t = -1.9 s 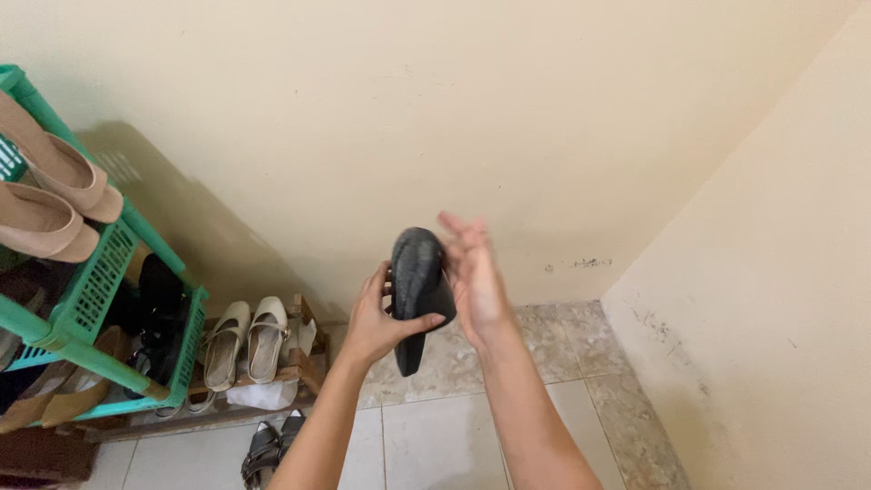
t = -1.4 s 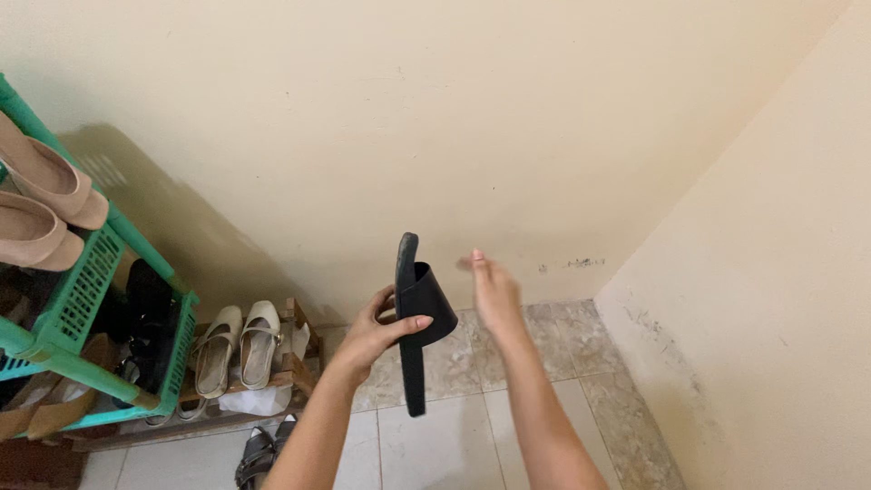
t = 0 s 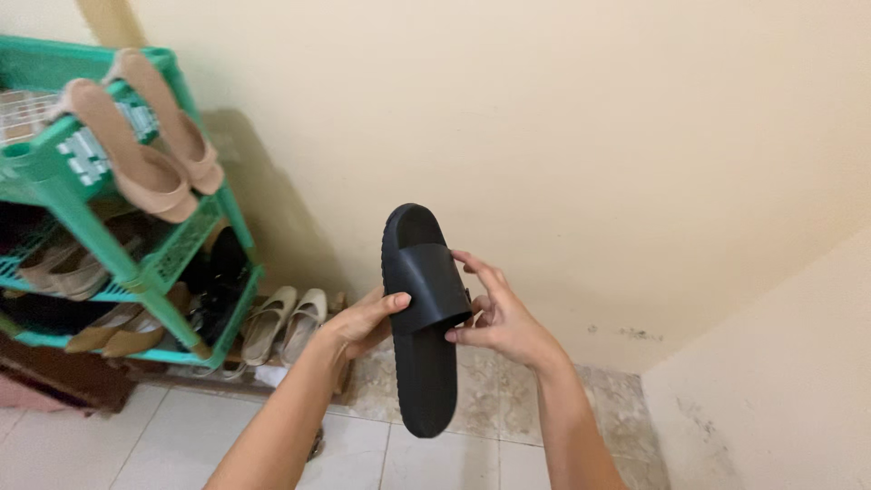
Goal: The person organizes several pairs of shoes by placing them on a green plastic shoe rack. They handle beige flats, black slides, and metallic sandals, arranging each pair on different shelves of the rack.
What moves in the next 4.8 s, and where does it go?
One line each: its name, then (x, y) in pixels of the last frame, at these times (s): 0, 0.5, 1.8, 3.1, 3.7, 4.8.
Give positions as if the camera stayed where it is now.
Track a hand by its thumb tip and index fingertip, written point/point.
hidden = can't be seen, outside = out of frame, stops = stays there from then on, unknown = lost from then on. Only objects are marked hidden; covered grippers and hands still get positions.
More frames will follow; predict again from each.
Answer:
black slide sandal: (423, 313) (275, 284) outside outside outside outside
left hand: (404, 299)/(424, 278) (227, 338)/(179, 250) outside outside outside outside
right hand: (449, 344)/(453, 250) (270, 322)/(283, 249) outside outside outside outside

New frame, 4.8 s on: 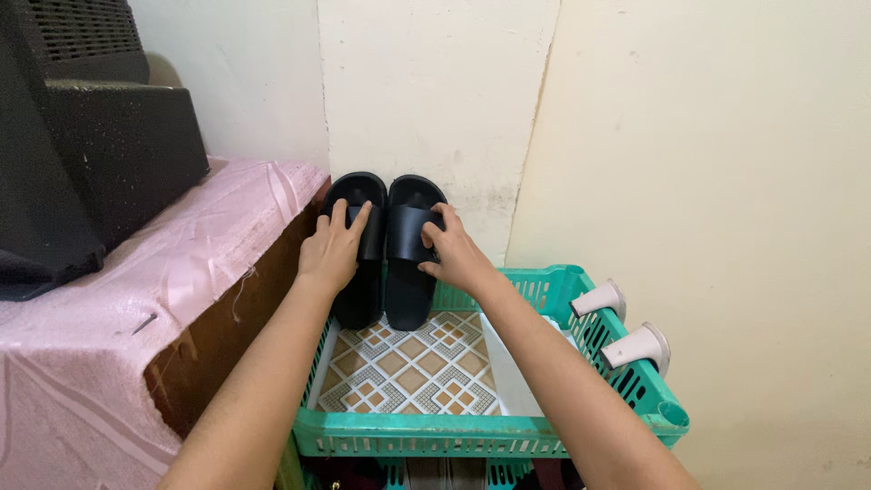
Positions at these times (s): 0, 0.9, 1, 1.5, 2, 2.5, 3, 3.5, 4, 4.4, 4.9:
black slide sandal: (357, 249) (358, 245) (358, 245) (338, 251) stops
left hand: (351, 265)/(369, 201) (374, 257)/(367, 203) (375, 256)/(368, 204) (402, 276)/(380, 220) (426, 336)/(393, 269) (604, 475)/(570, 399) outside outside outside outside outside
right hand: (422, 271)/(431, 246) (413, 264)/(411, 212) (415, 263)/(410, 212) (403, 285)/(427, 214) (484, 351)/(534, 282) (702, 489)/(773, 411) outside outside outside outside outside

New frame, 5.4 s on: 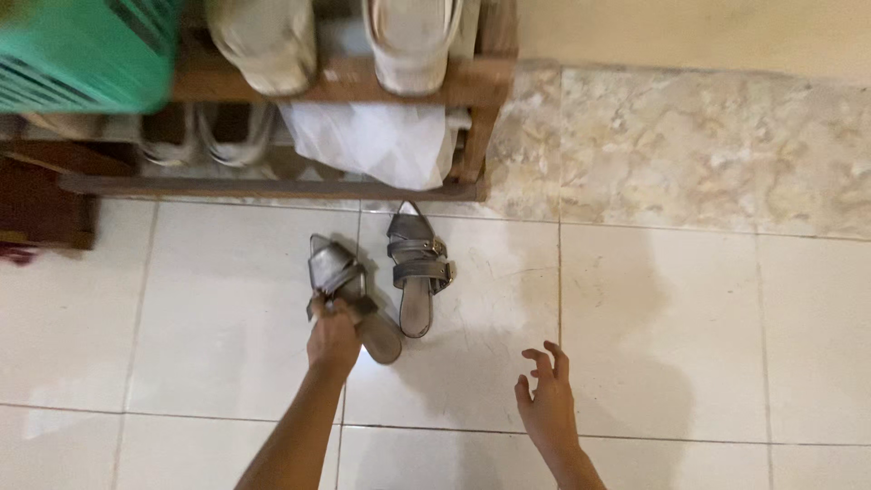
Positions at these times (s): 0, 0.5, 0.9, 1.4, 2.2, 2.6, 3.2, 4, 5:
metallic buckled sandal: (347, 294) (396, 486) hidden hidden hidden hidden hidden hidden hidden
left hand: (360, 327)/(341, 308) (426, 472)/(396, 390) unknown
right hand: (522, 380)/(526, 355) outside/(538, 369) unknown

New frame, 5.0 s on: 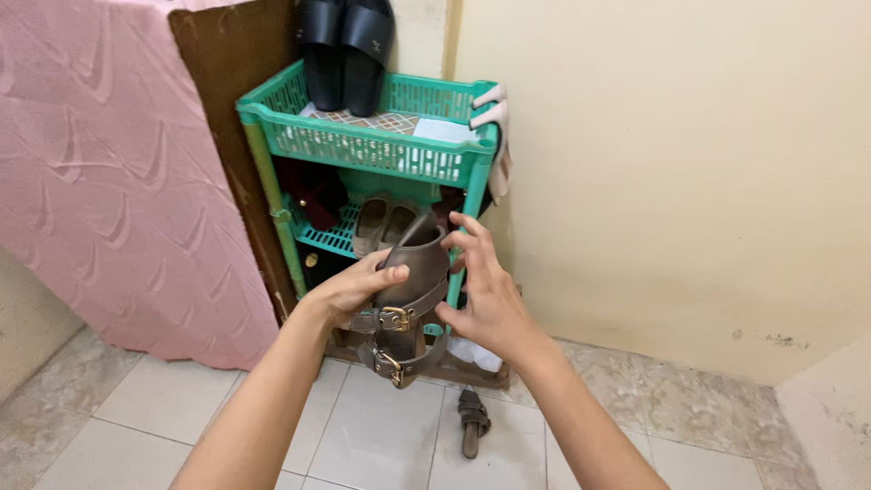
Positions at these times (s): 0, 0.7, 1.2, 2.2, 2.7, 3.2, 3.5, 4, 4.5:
metallic buckled sandal: (408, 297) (399, 261) (397, 263) (389, 260) (368, 249) (318, 235) (303, 207) (339, 133) (389, 32)
left hand: (403, 269)/(423, 258) (284, 237)/(277, 244) (349, 287)/(389, 288) (331, 269)/(359, 260) (308, 261)/(334, 252) (265, 254)/(293, 251) (268, 260)/(279, 251) (316, 170)/(281, 121) (360, 56)/(344, 26)
right hand: (437, 305)/(443, 241) (424, 243)/(440, 222) (418, 259)/(440, 241) (373, 309)/(405, 281) (358, 285)/(384, 257) (323, 251)/(355, 194) (315, 204)/(329, 138) (343, 114)/(353, 45) (412, 76)/outside

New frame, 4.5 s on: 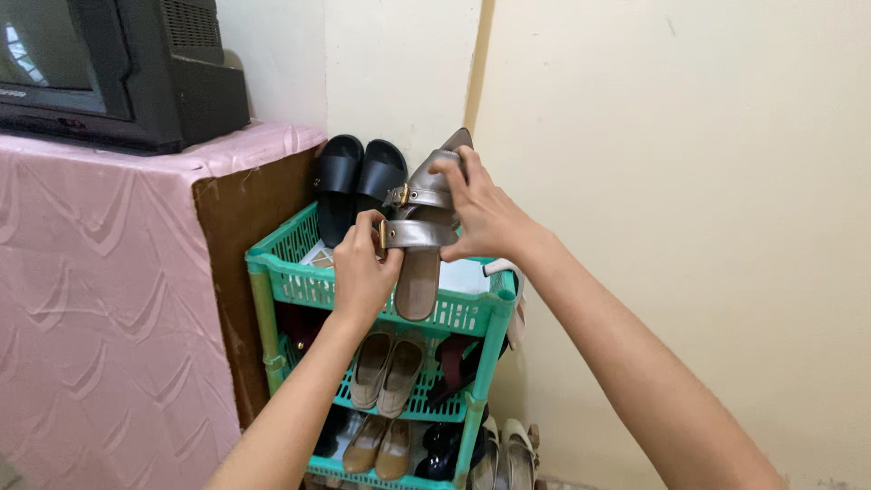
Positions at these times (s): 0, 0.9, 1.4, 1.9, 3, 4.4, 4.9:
metallic buckled sandal: (425, 225) (444, 200) (445, 200) (444, 204) (443, 204) (450, 208) (440, 208)
left hand: (395, 244)/(382, 219) (418, 214)/(413, 190) (408, 217)/(399, 191) (411, 212)/(402, 189) (420, 219)/(412, 197) (454, 197)/(470, 179) (455, 207)/(459, 170)
right hand: (445, 261)/(434, 166) (458, 195)/(467, 147) (456, 195)/(458, 158) (452, 198)/(456, 165) (452, 198)/(457, 164) (484, 220)/(486, 191) (477, 223)/(489, 179)

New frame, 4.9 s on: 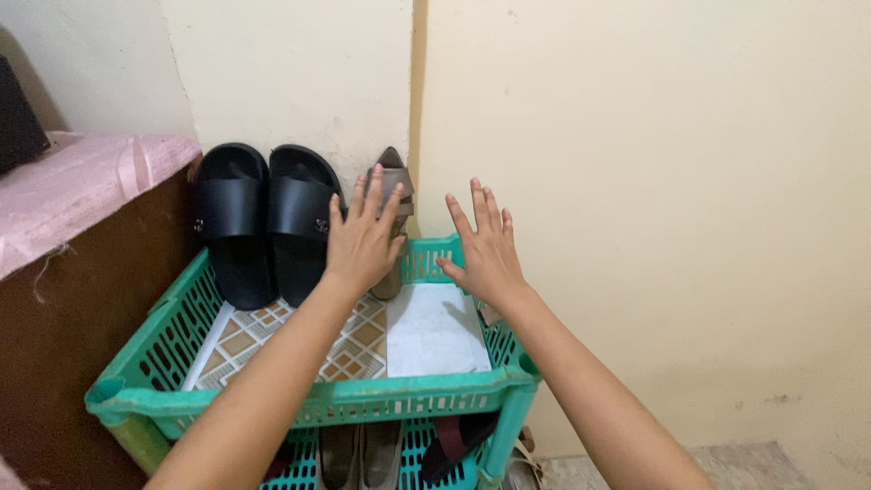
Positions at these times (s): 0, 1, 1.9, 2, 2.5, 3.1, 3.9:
left hand: (402, 239)/(398, 183) (456, 434)/(401, 363) outside outside outside outside outside
right hand: (440, 262)/(450, 196) (548, 412)/(630, 321) outside outside outside outside outside

